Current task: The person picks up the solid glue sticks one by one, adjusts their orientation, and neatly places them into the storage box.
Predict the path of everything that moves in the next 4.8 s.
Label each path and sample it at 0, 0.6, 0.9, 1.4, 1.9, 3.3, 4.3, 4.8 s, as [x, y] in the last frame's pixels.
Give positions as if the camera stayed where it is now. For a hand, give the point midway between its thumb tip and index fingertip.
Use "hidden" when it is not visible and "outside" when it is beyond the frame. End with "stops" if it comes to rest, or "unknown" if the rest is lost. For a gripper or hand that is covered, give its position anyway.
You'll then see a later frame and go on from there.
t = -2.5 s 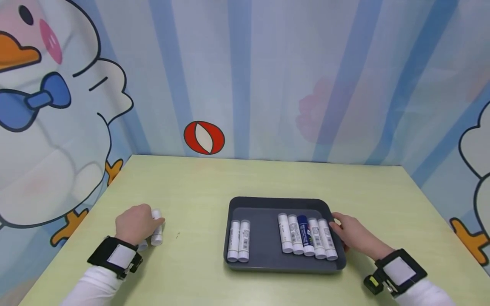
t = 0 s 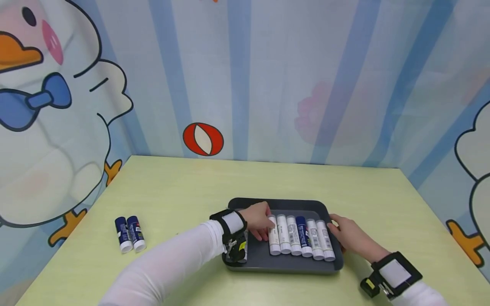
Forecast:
white glue stick: [273, 235] [273, 234] [272, 233] [259, 234] [256, 233] stops
left hand: [270, 217] [271, 214] [270, 214] [261, 216] [257, 215] [132, 203] [127, 226] [126, 227]

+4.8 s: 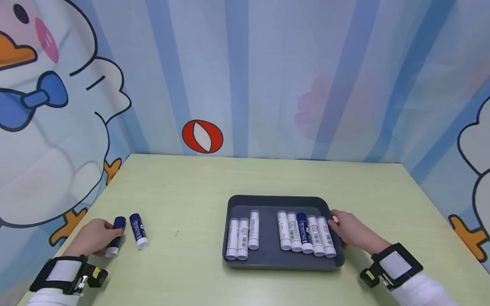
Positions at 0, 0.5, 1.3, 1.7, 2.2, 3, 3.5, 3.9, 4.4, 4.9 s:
blue glue stick: [116, 237] [118, 228] [181, 207] [240, 214] [265, 223] [265, 233] stops
left hand: [126, 226] [126, 217] [185, 196] [242, 198] [267, 207] [270, 215] [266, 219] [267, 212] [237, 209] [171, 209]

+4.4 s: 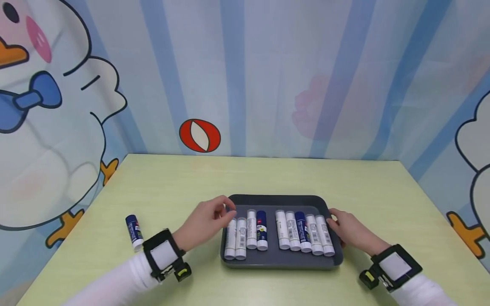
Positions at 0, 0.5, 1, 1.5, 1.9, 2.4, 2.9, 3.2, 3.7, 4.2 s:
blue glue stick: [135, 232] [135, 232] [135, 232] [135, 233] [131, 235] [131, 234] [148, 223] [185, 210] [250, 211] [269, 225]
left hand: [235, 208] [169, 209] [144, 219] [141, 220] [138, 223] [139, 229] [157, 218] [190, 205] [249, 206] [266, 221]

